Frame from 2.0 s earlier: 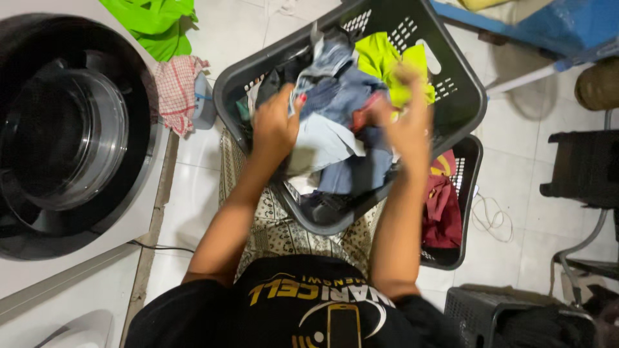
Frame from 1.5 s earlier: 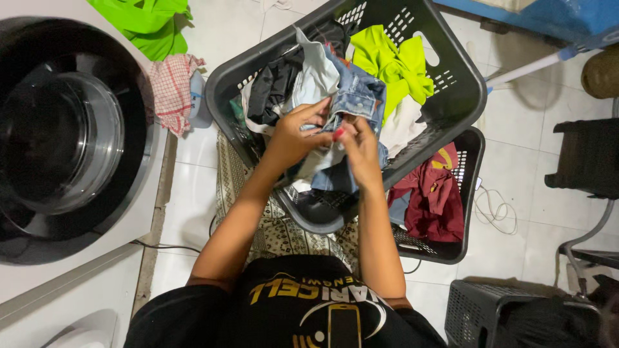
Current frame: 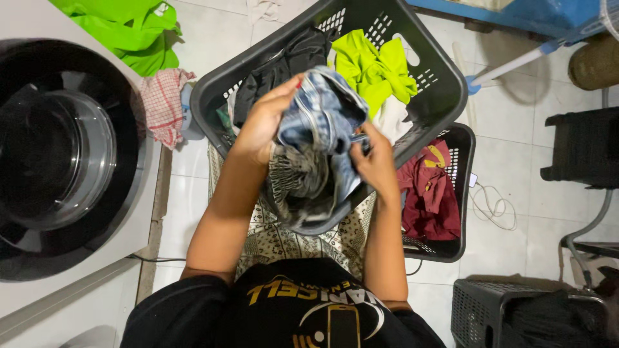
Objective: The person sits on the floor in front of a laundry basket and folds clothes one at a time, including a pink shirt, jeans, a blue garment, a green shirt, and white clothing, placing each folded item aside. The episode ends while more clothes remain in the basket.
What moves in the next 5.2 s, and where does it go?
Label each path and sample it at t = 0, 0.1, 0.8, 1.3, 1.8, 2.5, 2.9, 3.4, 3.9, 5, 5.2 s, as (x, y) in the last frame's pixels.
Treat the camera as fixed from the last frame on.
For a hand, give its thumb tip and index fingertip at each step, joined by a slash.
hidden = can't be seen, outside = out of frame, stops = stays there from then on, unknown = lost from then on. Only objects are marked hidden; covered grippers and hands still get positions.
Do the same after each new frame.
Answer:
faded blue denim jeans: (317, 135) (313, 141) (358, 112) (326, 112) (322, 127) (337, 110) (322, 133) (335, 133) (361, 135) (316, 78) (320, 90)
left hand: (297, 94)/(311, 83) (281, 73)/(298, 65) (298, 133)/(297, 120) (306, 119)/(312, 111) (285, 68)/(259, 35) (290, 116)/(282, 88) (308, 111)/(303, 102) (317, 112)/(330, 106) (317, 145)/(322, 88) (339, 128)/(331, 112) (298, 138)/(300, 115)
right hand: (360, 145)/(359, 127) (349, 151)/(347, 134) (424, 109)/(420, 105) (338, 134)/(343, 122) (404, 107)/(408, 98) (396, 99)/(412, 103) (388, 103)/(420, 98) (335, 147)/(339, 136) (442, 102)/(441, 89) (356, 119)/(359, 109) (362, 134)/(361, 120)

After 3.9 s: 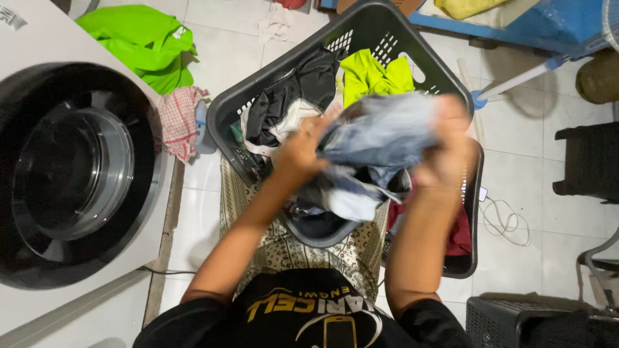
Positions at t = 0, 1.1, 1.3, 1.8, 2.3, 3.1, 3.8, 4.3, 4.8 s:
faded blue denim jeans: (368, 145) (325, 93) (328, 104) (330, 97) (333, 102) (328, 80) (326, 88) (327, 91) (323, 92)
left hand: (326, 155)/(330, 101) (347, 139)/(339, 125) (307, 149)/(309, 127) (333, 131)/(326, 130) (336, 116)/(318, 99) (342, 124)/(323, 128) (349, 149)/(329, 129) (316, 125)/(327, 128) (325, 152)/(320, 133)
right hand: (445, 113)/(444, 101) (363, 131)/(366, 121) (369, 146)/(368, 132) (370, 159)/(372, 155) (355, 156)/(361, 152) (347, 155)/(349, 147) (362, 152)/(362, 140) (365, 138)/(365, 132) (357, 153)/(350, 143)

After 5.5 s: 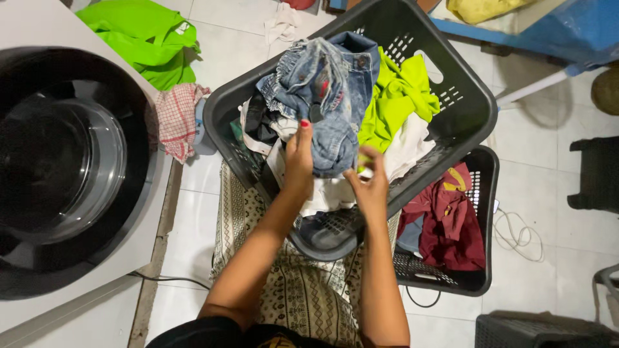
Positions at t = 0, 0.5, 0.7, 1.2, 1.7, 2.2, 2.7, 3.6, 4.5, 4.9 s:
faded blue denim jeans: (324, 95) (326, 104) (328, 101) (357, 105) (320, 96) (317, 100) (322, 101) (320, 104) (329, 127) (334, 124)
left hand: (302, 124)/(318, 126) (332, 140)/(330, 157) (318, 141)/(332, 155) (286, 44)/(303, 69) (339, 150)/(344, 147) (311, 146)/(310, 138) (331, 145)/(338, 146) (333, 187)/(329, 161) (294, 139)/(305, 106) (312, 100)/(246, 30)
right hand: (346, 170)/(362, 149) (362, 159)/(363, 170) (368, 168)/(366, 170) (455, 198)/(450, 190) (363, 155)/(373, 158) (355, 163)/(358, 163) (371, 143)/(368, 150) (405, 160)/(406, 155) (355, 155)/(384, 126) (405, 114)/(411, 90)

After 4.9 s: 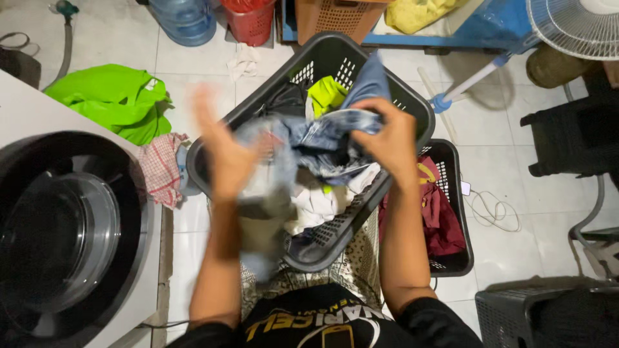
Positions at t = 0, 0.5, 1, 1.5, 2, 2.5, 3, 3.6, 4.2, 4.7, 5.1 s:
faded blue denim jeans: (300, 150) (308, 178) (313, 183) (299, 188) (285, 156) (283, 161) (282, 162) (289, 164) (296, 180) (280, 177) (268, 172)
left hand: (277, 134)/(210, 90) (312, 131)/(318, 135) (314, 149)/(293, 119) (294, 155)/(286, 145) (265, 120)/(260, 114) (271, 120)/(272, 109) (329, 169)/(301, 121) (299, 152)/(287, 128) (320, 151)/(324, 143) (314, 124)/(319, 115) (324, 125)/(329, 115)
right hand: (357, 131)/(357, 111) (348, 150)/(377, 117) (386, 148)/(354, 137) (359, 172)/(357, 160) (324, 165)/(350, 153) (339, 191)/(334, 180) (354, 141)/(346, 135) (347, 152)/(340, 152) (343, 160)/(347, 140) (331, 155)/(329, 150) (324, 156)/(332, 154)

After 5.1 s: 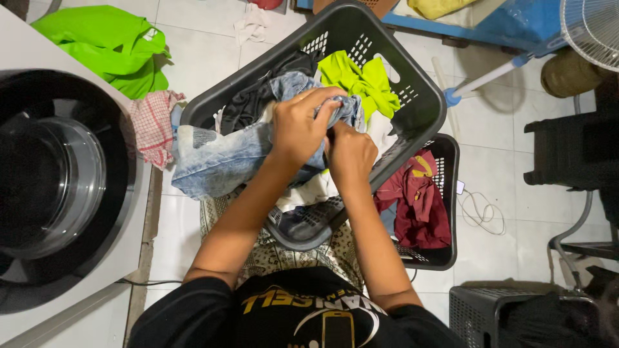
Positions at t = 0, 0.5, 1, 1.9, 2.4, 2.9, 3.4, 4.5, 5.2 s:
faded blue denim jeans: (266, 143) (285, 142) (273, 108) (278, 128) (272, 134) (286, 134) (312, 61) (285, 78) (290, 78)
left hand: (332, 100)/(338, 90) (311, 143)/(302, 91) (338, 122)/(311, 102) (339, 146)/(322, 129) (325, 122)/(325, 133) (334, 158)/(330, 107) (294, 14)/outside (325, 133)/(329, 134) (317, 90)/(329, 93)
right hand: (327, 135)/(335, 134) (365, 125)/(361, 122) (380, 106)/(374, 110) (380, 127)/(368, 126) (345, 155)/(345, 146) (389, 138)/(390, 139) (444, 169)/(441, 165) (348, 149)/(360, 142) (387, 176)/(392, 174)

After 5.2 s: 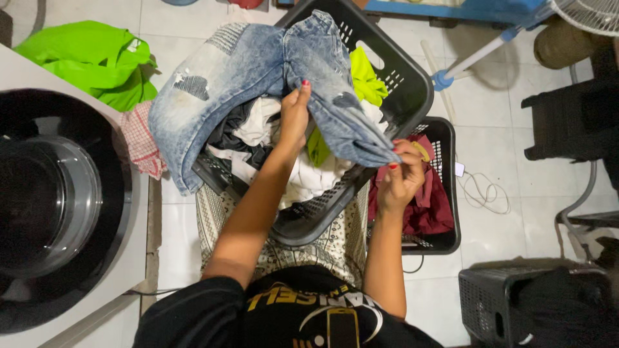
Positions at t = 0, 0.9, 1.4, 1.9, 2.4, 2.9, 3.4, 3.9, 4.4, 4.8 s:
left hand: (304, 80)/(317, 83) (336, 135)/(315, 150) (319, 116)/(325, 118) (330, 139)/(327, 111) (328, 112)/(324, 115) (322, 140)/(314, 140) (311, 135)/(310, 133) (321, 153)/(327, 156) (301, 138)/(314, 144) (282, 125)/(312, 142)
right hand: (383, 160)/(389, 157) (368, 159)/(371, 147) (344, 162)/(346, 151) (366, 168)/(374, 174) (385, 169)/(389, 165) (355, 160)/(357, 152) (331, 158)/(333, 164) (366, 159)/(356, 156) (324, 155)/(331, 163) (320, 158)/(325, 162)

